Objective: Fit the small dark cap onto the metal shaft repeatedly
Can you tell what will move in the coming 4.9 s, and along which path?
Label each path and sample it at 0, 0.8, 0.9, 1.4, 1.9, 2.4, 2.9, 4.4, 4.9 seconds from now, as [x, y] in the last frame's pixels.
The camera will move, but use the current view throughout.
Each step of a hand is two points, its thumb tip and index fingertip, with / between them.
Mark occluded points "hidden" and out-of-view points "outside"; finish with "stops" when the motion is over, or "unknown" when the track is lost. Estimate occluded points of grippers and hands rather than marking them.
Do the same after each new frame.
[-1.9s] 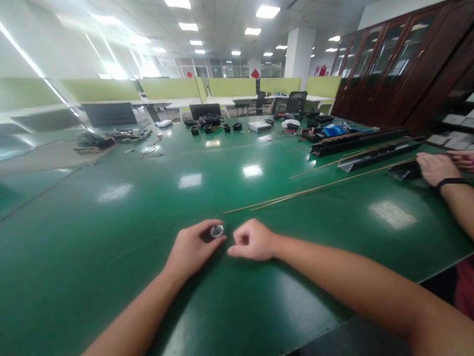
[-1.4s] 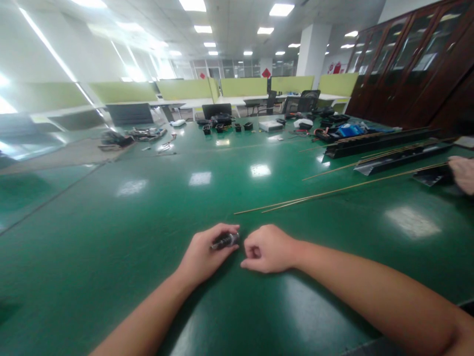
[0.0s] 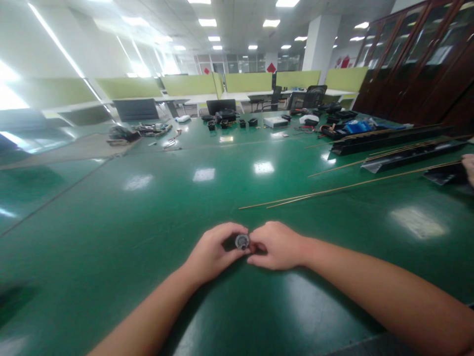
left hand: [246, 250]/[248, 236] [246, 246]/[249, 232] [246, 245]/[247, 230] [242, 241]/[244, 224] [241, 241]/[243, 233] [242, 244]/[244, 234] [243, 246]/[244, 237] [240, 245]/[242, 235] [240, 244]/[241, 234]
right hand: [251, 263]/[255, 256] [252, 262]/[255, 255] [251, 261]/[256, 255] [255, 241]/[251, 236] [253, 243]/[249, 235] [252, 245]/[248, 240] stops

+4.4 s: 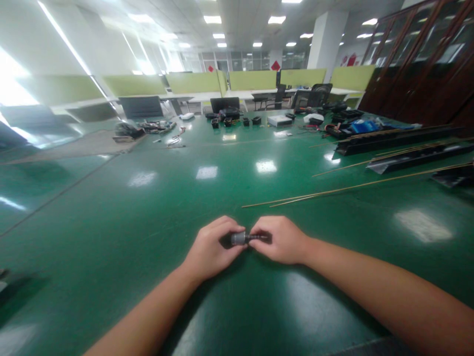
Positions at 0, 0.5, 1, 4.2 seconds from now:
metal shaft with bearing: [242, 238] [242, 237] [241, 237] outside
left hand: [243, 243]/[245, 233] [242, 242]/[243, 232] [242, 241]/[243, 232] [247, 272]/[260, 261]
right hand: [254, 244]/[253, 240] [253, 243]/[253, 240] [252, 244]/[253, 239] [252, 272]/[260, 263]

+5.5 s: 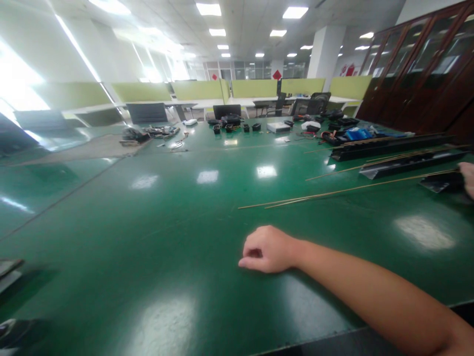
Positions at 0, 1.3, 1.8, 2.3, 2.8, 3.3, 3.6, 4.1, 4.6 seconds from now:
metal shaft with bearing: [7, 329] [165, 221] [240, 225] [241, 227] [240, 230] [241, 227] stops
right hand: [240, 268]/[248, 263] [243, 247]/[250, 247] [254, 233]/[250, 225] [251, 236]/[251, 233] [248, 240]/[249, 235] [248, 237]/[249, 236] [248, 238]/[251, 238] [247, 238]/[255, 239] [253, 234]/[249, 221]

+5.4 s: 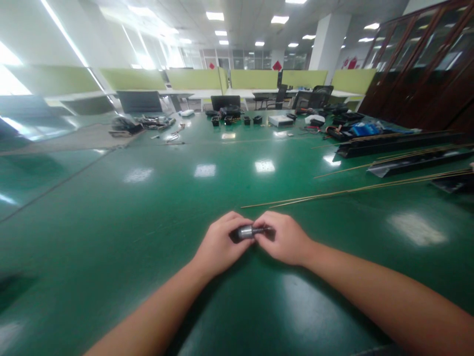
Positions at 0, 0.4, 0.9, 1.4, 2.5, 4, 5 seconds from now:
metal shaft with bearing: [249, 231] [249, 233] [250, 234] [248, 233] [247, 232] [239, 227] hidden
left hand: [252, 236]/[256, 228] [253, 238]/[256, 229] [251, 238]/[256, 229] [249, 238]/[253, 229] [247, 237]/[252, 227] [238, 230]/[244, 222] unknown

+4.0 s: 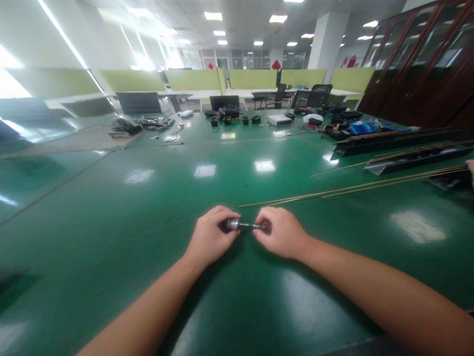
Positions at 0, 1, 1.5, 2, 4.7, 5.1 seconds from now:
metal shaft with bearing: [236, 224] hidden hidden outside [131, 236] [237, 221]
small dark cap: [260, 226] [258, 234] [257, 236] hidden hidden hidden
right hand: [258, 230]/[260, 228] [252, 242]/[255, 236] [252, 243]/[254, 238] [245, 258]/[247, 248] [250, 272]/[250, 268] [265, 233]/[274, 237]

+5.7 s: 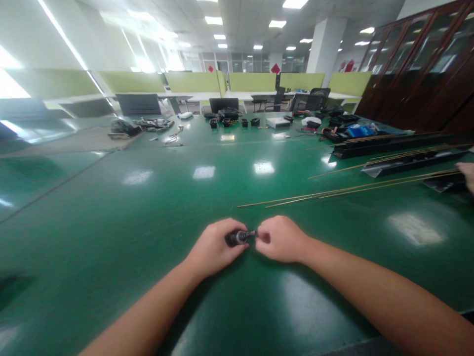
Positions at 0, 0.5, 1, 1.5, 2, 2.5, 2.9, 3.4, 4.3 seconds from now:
left hand: [244, 244]/[248, 235] [245, 244]/[249, 232] [244, 242]/[250, 238] [252, 251]/[252, 238] [249, 247]/[250, 230] [243, 241]/[248, 231] [244, 239]/[248, 230] [242, 239]/[244, 230] [246, 241]/[246, 232]
right hand: [259, 241]/[267, 246] [259, 242]/[266, 246] [259, 243]/[266, 247] [257, 244]/[264, 247] [258, 244]/[264, 248] [251, 250]/[257, 245] [252, 243]/[253, 236] stops

